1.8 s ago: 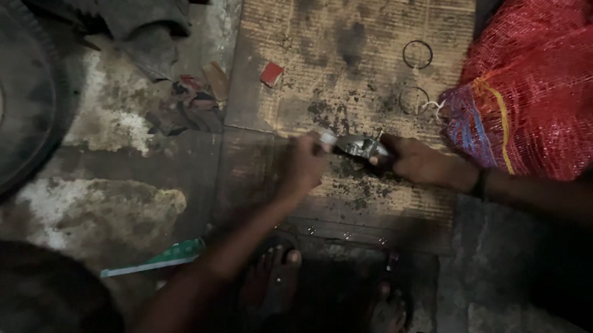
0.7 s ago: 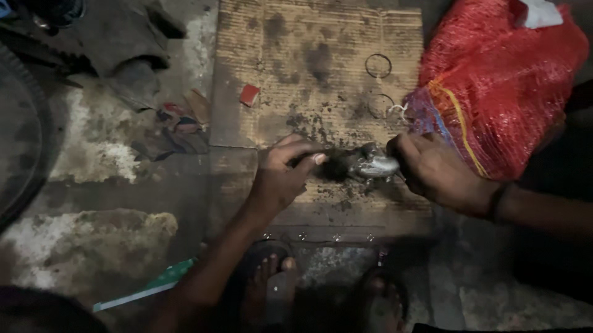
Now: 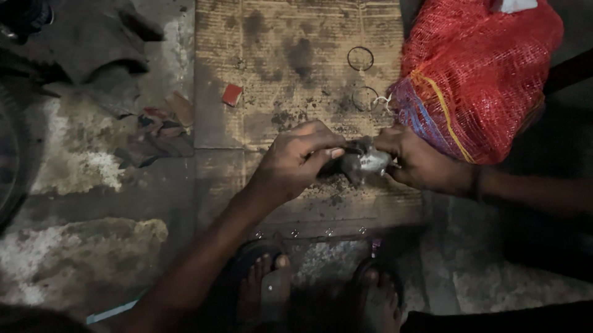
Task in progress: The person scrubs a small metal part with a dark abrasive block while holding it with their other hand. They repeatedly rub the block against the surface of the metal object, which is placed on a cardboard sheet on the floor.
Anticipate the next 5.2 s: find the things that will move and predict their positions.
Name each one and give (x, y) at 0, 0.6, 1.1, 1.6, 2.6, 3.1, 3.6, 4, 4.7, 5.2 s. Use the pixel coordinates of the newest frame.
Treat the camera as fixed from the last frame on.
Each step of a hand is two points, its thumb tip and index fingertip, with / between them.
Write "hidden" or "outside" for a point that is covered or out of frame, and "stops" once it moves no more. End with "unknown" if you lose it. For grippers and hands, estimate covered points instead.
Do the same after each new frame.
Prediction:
silver metal part: (369, 163) (368, 163) (371, 146) (372, 145) (379, 140) (376, 138) (379, 138) (376, 144) (376, 143) (363, 150)
flat dark gray abrasive block: (341, 148) (344, 158) (331, 176) (345, 140) (329, 149) (343, 146) (345, 144) (347, 153) (308, 139) (334, 136)
left hand: (336, 153)/(342, 146) (329, 161)/(346, 155) (338, 179)/(334, 179) (336, 143)/(340, 135) (322, 154)/(323, 153) (330, 159)/(335, 153) (331, 147)/(336, 144) (339, 156)/(344, 146) (315, 142)/(316, 144) (334, 137)/(329, 144)
right hand: (386, 170)/(364, 155) (384, 165)/(363, 154) (382, 138)/(359, 134) (394, 147)/(369, 134) (392, 135)/(387, 132) (397, 141)/(386, 131) (398, 139)/(377, 128) (394, 146)/(381, 137) (388, 153)/(377, 146) (381, 166)/(360, 158)

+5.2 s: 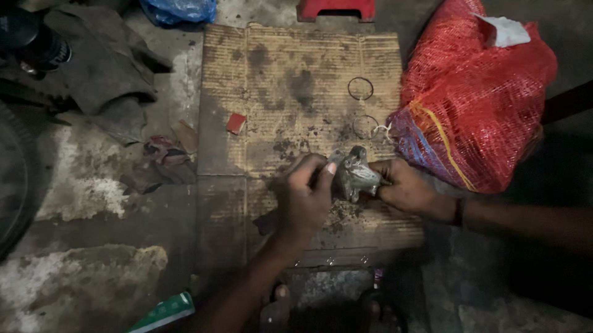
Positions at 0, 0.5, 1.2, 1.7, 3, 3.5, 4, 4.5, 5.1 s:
silver metal part: (359, 176) (357, 177) (357, 183) (361, 185) (353, 175) (358, 172) (369, 212) (360, 214) (361, 219)
flat dark gray abrasive block: (331, 163) (308, 163) (322, 172) (332, 178) (318, 169) (303, 177) (305, 190) (322, 196) (319, 197)
left hand: (331, 164)/(326, 170) (313, 165)/(313, 172) (324, 175)/(320, 185) (337, 183)/(325, 190) (315, 172)/(319, 166) (300, 185)/(301, 178) (314, 190)/(312, 186) (332, 197)/(330, 196) (327, 198)/(330, 191)
right hand: (376, 191)/(356, 183) (375, 187)/(359, 177) (379, 194)/(358, 179) (382, 196)/(365, 181) (367, 187)/(354, 178) (378, 186)/(360, 179) (354, 231)/(355, 216) (345, 237)/(347, 219) (353, 242)/(356, 218)

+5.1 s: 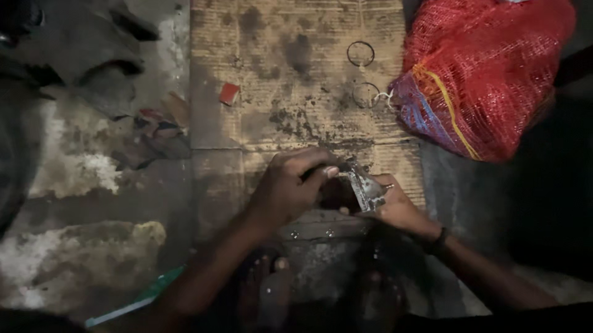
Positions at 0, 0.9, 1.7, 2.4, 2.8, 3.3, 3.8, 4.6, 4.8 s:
silver metal part: (367, 190) (362, 175) (358, 177) (364, 184) (365, 183) (367, 178) (363, 184) (362, 185) (365, 180)
flat dark gray abrasive block: (324, 168) (325, 166) (307, 163) (310, 161) (332, 178) (346, 180) (328, 179) (330, 178) (336, 176)
left hand: (332, 169)/(335, 161) (330, 165)/(333, 159) (306, 159)/(309, 157) (309, 164)/(315, 154) (338, 187)/(335, 193) (351, 186)/(350, 198) (335, 180)/(326, 176) (333, 181)/(327, 181) (342, 178)/(333, 178)
right hand: (357, 213)/(361, 189) (374, 200)/(367, 166) (375, 196)/(371, 163) (370, 193)/(376, 173) (368, 189)/(373, 169) (368, 187)/(377, 164) (369, 194)/(376, 175) (367, 192)/(377, 176) (367, 189)/(380, 177)

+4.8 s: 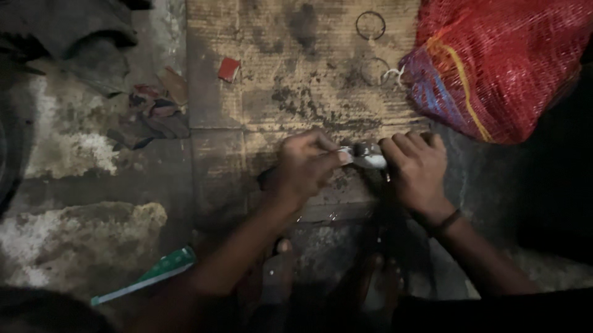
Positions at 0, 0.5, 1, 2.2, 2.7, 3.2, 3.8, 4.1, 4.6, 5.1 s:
silver metal part: (370, 158) (367, 164) (371, 151) (367, 165) (372, 164) (373, 164) (368, 163) (369, 163) (363, 165) (362, 170)
flat dark gray abrasive block: (338, 154) (331, 153) (327, 150) (335, 158) (315, 151) (334, 156) (324, 151) (322, 152) (326, 157) (325, 162)
left hand: (345, 156)/(335, 156) (328, 151)/(331, 151) (329, 166)/(335, 164) (329, 163)/(331, 160) (321, 156)/(317, 154) (333, 166)/(327, 169) (325, 156)/(322, 163) (321, 161)/(313, 162) (323, 165)/(322, 163) (329, 166)/(320, 168)
right hand: (371, 167)/(386, 155) (380, 169)/(383, 159) (377, 165)/(392, 153) (384, 161)/(383, 151) (393, 159)/(394, 152) (383, 167)/(388, 152) (378, 173)/(384, 155) (378, 170)/(388, 156) (377, 170)/(378, 153) (376, 175)/(375, 157)

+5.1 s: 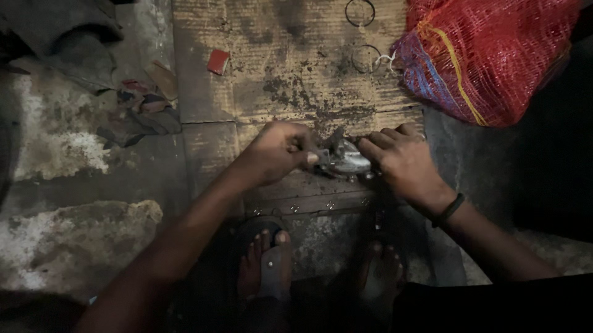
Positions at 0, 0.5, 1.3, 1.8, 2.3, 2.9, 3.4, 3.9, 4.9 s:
silver metal part: (350, 159) (350, 158) (362, 141) (358, 160) (354, 163) (354, 168) (351, 171) (347, 170) (343, 176)
flat dark gray abrasive block: (313, 153) (321, 149) (303, 142) (314, 138) (323, 146) (312, 134) (326, 147) (316, 145) (312, 157)
left hand: (317, 157)/(308, 159) (312, 156)/(325, 156) (308, 151)/(307, 138) (327, 142)/(326, 138) (331, 153)/(317, 156) (317, 139)/(307, 142) (330, 156)/(329, 158) (317, 149)/(313, 152) (325, 162)/(326, 156)
right hand: (365, 164)/(363, 146) (373, 154)/(362, 141) (389, 143)/(375, 124) (367, 170)/(374, 149) (368, 171)/(371, 151) (369, 164)/(368, 154) (372, 172)/(361, 156) (358, 177)/(361, 155) (360, 186)/(353, 163)

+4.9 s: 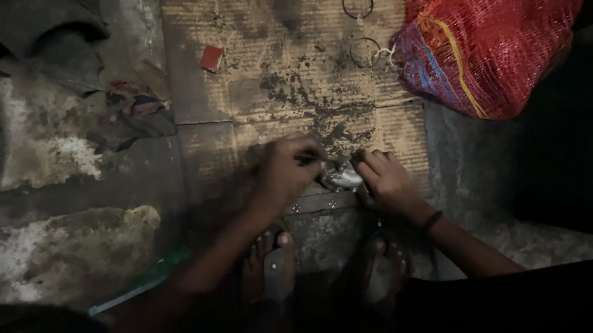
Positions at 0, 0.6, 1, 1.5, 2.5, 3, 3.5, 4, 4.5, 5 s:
silver metal part: (343, 177) (343, 169) (349, 173) (345, 168) (344, 172) (335, 173) (348, 160) (349, 162) (351, 164) (347, 167)
flat dark gray abrasive block: (311, 158) (318, 142) (340, 138) (322, 136) (341, 137) (315, 144) (326, 150) (323, 138) (320, 127) (318, 118)
left hand: (325, 164)/(326, 158) (329, 152)/(323, 141) (338, 161)/(343, 150) (321, 139)/(319, 133) (327, 153)/(336, 151) (307, 157)/(322, 139) (332, 145)/(332, 138) (331, 146)/(334, 141) (357, 156)/(351, 140) (326, 126)/(320, 119)
right hand: (360, 186)/(353, 163) (337, 185)/(347, 154) (340, 187)/(349, 156) (340, 185)/(350, 156) (338, 192)/(345, 164) (340, 191)/(347, 158) (336, 179)/(348, 146) (338, 177)/(349, 157) (336, 181)/(347, 152) (336, 184)/(349, 150)

